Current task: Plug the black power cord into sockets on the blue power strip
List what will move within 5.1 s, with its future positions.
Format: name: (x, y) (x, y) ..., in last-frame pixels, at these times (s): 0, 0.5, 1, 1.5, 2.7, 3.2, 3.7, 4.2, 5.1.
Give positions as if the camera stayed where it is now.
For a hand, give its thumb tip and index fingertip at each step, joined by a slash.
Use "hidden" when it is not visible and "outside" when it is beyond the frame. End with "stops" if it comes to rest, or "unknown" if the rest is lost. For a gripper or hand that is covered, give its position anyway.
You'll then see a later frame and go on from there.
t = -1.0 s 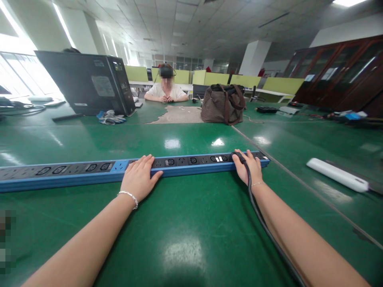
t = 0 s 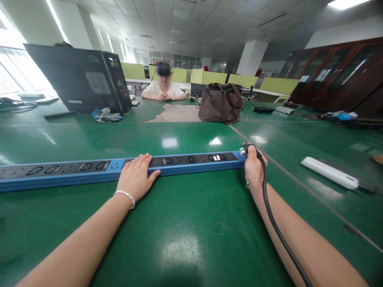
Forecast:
black power cord with plug: (270, 214) (236, 213) (228, 214) (225, 214) (224, 219) (226, 220) (225, 221) (223, 219) (225, 216)
right hand: (250, 147)/(243, 145) (207, 152)/(205, 149) (203, 152)/(201, 152) (201, 154)/(201, 152) (201, 157)/(202, 152) (202, 157)/(202, 153) (201, 157)/(202, 151) (201, 157)/(201, 152) (202, 151)/(201, 146)

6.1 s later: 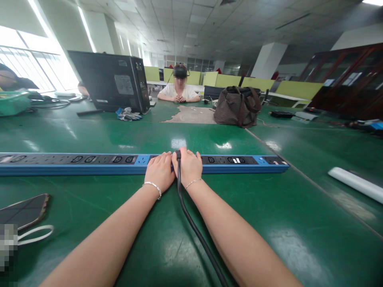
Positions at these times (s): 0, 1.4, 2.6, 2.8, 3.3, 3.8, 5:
left hand: (174, 165)/(172, 155) (177, 168)/(173, 156) (174, 165)/(173, 156) (174, 165)/(173, 156) (182, 166)/(183, 153) (175, 161)/(183, 155) (182, 161)/(184, 156)
right hand: (175, 154)/(178, 154) (177, 153)/(180, 154) (175, 159)/(177, 156) (175, 159)/(177, 156) (189, 164)/(185, 147) (197, 171)/(193, 157) (192, 169)/(192, 157)

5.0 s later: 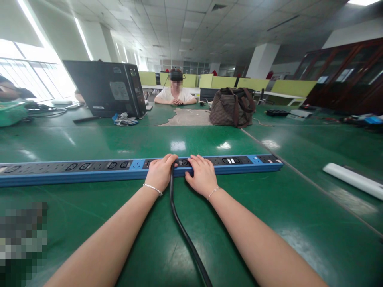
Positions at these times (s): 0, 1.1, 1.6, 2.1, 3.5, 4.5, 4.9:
black power cord with plug: (176, 217) (109, 222) (115, 224) (117, 228) (119, 228) (117, 227) (151, 222)
left hand: (176, 164)/(178, 159) (136, 160)/(137, 153) (138, 163)/(137, 155) (140, 166)/(139, 158) (138, 166)/(138, 158) (138, 161)/(139, 151) (170, 160)/(172, 151)

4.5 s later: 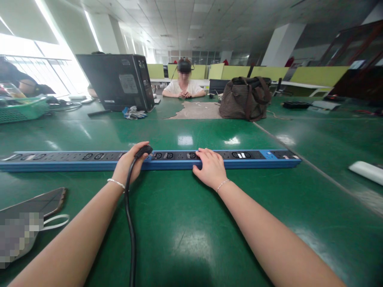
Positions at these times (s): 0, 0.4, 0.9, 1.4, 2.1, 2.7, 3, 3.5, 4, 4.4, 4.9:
black power cord with plug: (129, 214) (160, 211) (165, 213) (166, 212) (170, 211) (170, 211) (172, 211) (173, 213) (174, 212) (174, 213) (180, 210)
left hand: (147, 153)/(147, 143) (178, 153)/(180, 144) (181, 155)/(183, 146) (181, 156)/(182, 147) (183, 160)/(183, 149) (175, 160)/(173, 151) (176, 160)/(174, 152) (176, 161)/(174, 152) (176, 161)/(173, 151) stops
right hand: (195, 166)/(195, 154) (195, 166)/(194, 154) (195, 165)/(195, 153) (195, 165)/(195, 153) (189, 167)/(186, 149) (177, 161)/(175, 153) (177, 160)/(175, 153) (178, 161)/(176, 153) (181, 157)/(176, 149) (180, 156)/(177, 149) (184, 148)/(181, 139)

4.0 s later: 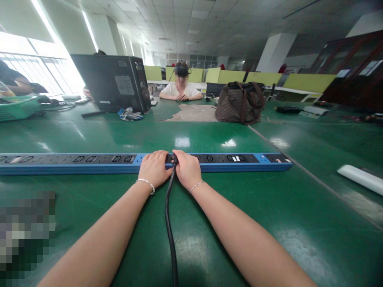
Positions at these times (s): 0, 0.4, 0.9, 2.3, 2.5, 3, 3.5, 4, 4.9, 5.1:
black power cord with plug: (168, 217) (168, 217) (173, 215) (242, 218) (238, 220) (233, 219) stops
right hand: (176, 160)/(171, 152) (175, 159)/(172, 152) (179, 151)/(177, 141) (224, 153)/(220, 148) (221, 155)/(217, 150) (221, 157)/(217, 151) (221, 156)/(217, 152) (220, 157)/(216, 152) (219, 155)/(218, 152) (220, 155)/(219, 152)

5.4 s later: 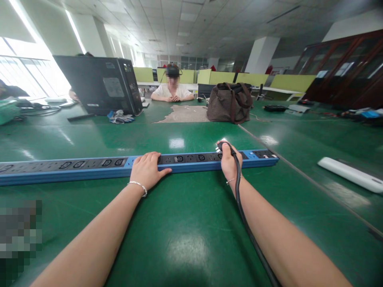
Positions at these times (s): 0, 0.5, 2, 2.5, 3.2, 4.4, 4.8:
black power cord with plug: (242, 212) (275, 214) (271, 216) (270, 218) (269, 218) (293, 216) (286, 219)
right hand: (226, 143)/(219, 143) (251, 148)/(246, 146) (242, 150)/(239, 149) (242, 153)/(240, 149) (242, 153)/(241, 149) (272, 146)/(264, 144) (255, 149)/(249, 148)

